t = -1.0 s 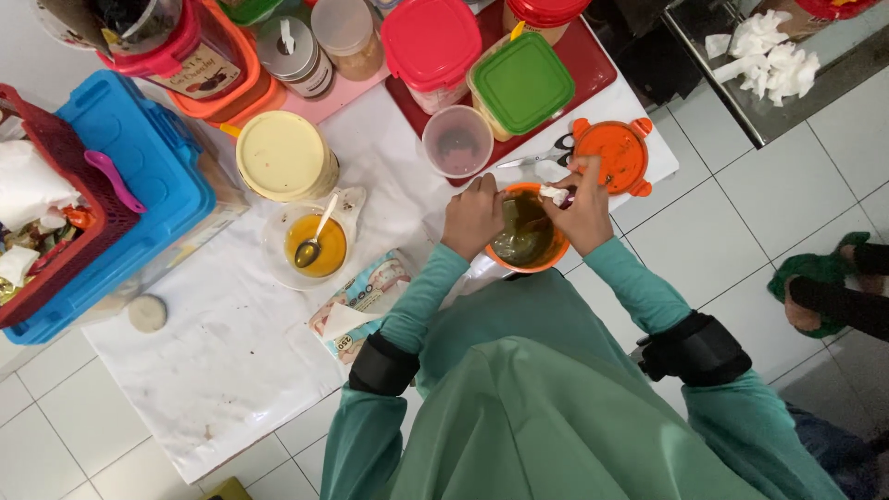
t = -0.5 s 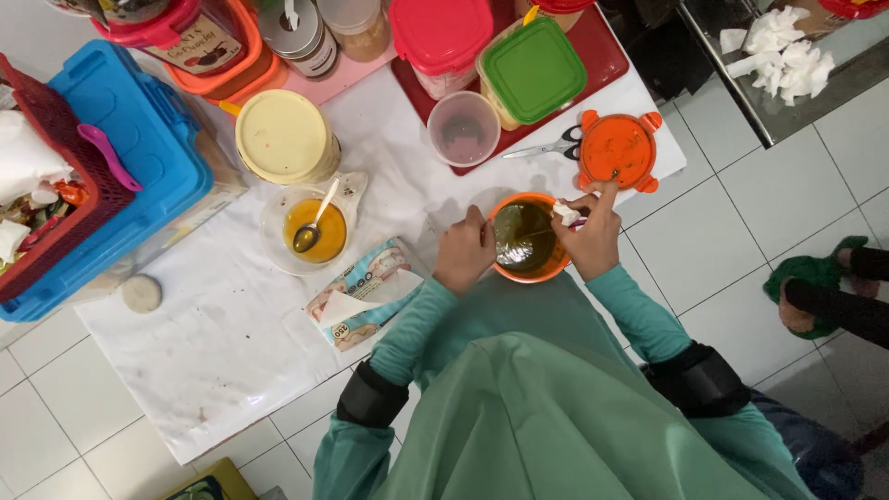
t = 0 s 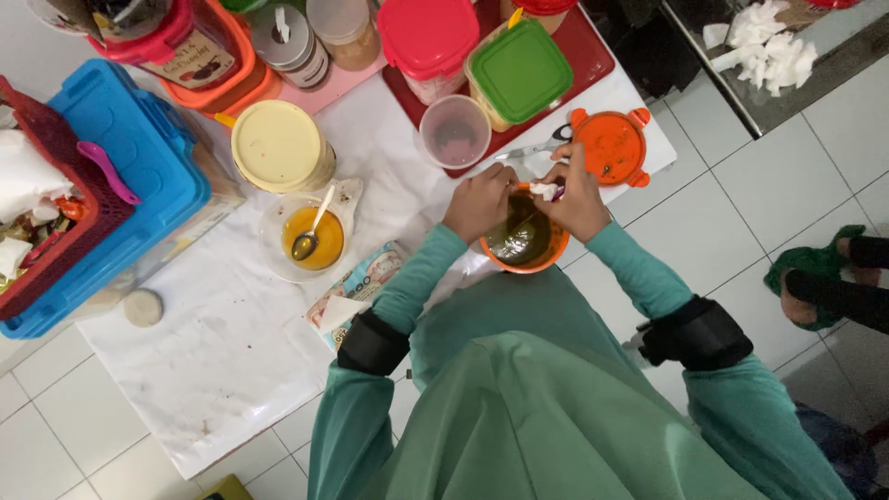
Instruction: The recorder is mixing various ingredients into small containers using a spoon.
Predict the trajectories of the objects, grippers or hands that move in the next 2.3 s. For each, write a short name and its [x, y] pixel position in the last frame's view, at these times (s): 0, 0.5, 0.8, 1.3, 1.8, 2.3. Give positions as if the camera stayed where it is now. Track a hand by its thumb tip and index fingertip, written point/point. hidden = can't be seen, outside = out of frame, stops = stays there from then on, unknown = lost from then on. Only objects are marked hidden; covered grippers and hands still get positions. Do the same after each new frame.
purple plastic spoon: [542, 203] [551, 222] [555, 228] [553, 228] [552, 230] hidden
crumpled white tissue: [545, 190] [562, 207] [567, 214] [579, 200] [582, 179] [530, 192]
fresh white tissue sheet: [340, 312] [340, 312] [340, 312] [340, 312] [374, 288] [417, 257]
left hand: [508, 189]/[512, 184] [495, 210]/[490, 204] [493, 222]/[488, 219] [481, 223]/[480, 220] [387, 290]/[384, 282] [414, 225]/[417, 200]
right hand: [535, 196]/[556, 158] [551, 207]/[579, 179] [554, 214]/[582, 191] [573, 199]/[591, 187] [594, 175]/[590, 161] [532, 193]/[526, 178]

